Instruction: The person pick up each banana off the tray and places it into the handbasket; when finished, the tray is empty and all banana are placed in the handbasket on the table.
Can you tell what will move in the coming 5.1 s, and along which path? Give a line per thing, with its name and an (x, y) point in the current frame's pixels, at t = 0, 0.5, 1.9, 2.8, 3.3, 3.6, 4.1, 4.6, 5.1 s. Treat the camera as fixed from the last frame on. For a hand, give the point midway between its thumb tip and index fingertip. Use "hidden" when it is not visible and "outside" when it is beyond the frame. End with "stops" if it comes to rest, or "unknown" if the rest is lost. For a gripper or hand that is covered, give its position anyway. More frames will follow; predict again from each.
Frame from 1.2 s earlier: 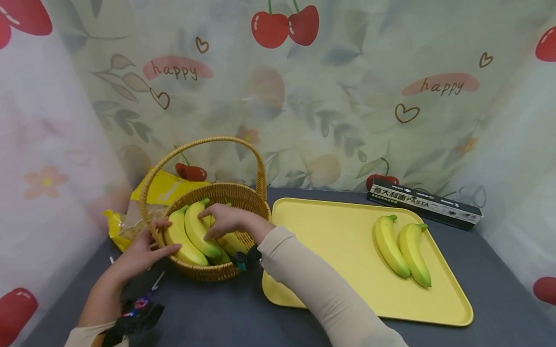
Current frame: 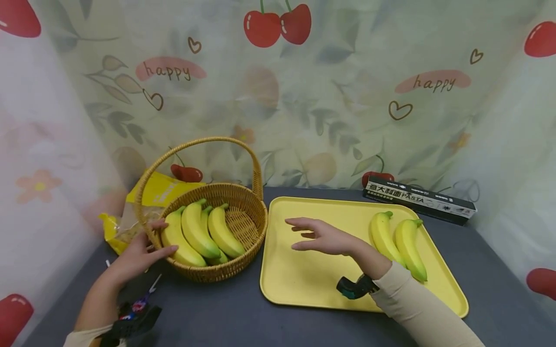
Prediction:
yellow banana: (382, 241) (382, 241) (378, 239) (349, 225) (314, 223) (290, 229) (263, 233) (230, 223) (213, 225)
right hand: (289, 230) (330, 227) (370, 236) (346, 227) (317, 231) (297, 239) (274, 243) (240, 230) (216, 224)

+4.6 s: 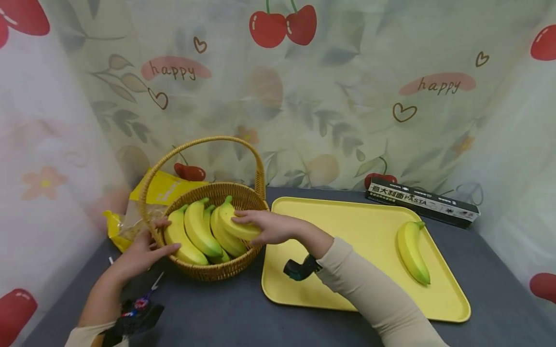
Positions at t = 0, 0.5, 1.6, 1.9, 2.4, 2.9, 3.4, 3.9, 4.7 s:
yellow banana: (233, 223) (216, 224) stops
right hand: (242, 229) (218, 223) (267, 226) (286, 232) (320, 238) (359, 233) (395, 224) (401, 237) (398, 237)

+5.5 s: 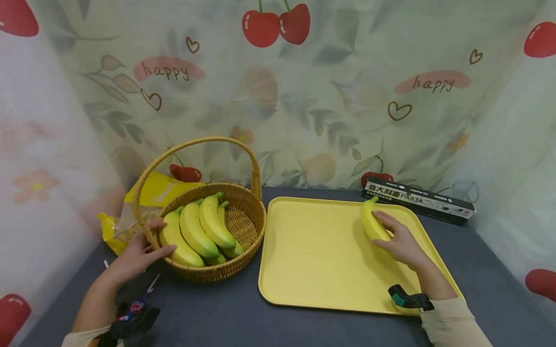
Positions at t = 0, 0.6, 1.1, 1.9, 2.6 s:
yellow banana: (374, 227) (329, 213) (284, 218) (233, 213) (229, 215)
right hand: (369, 223) (327, 215) (286, 224) (230, 209) (221, 213)

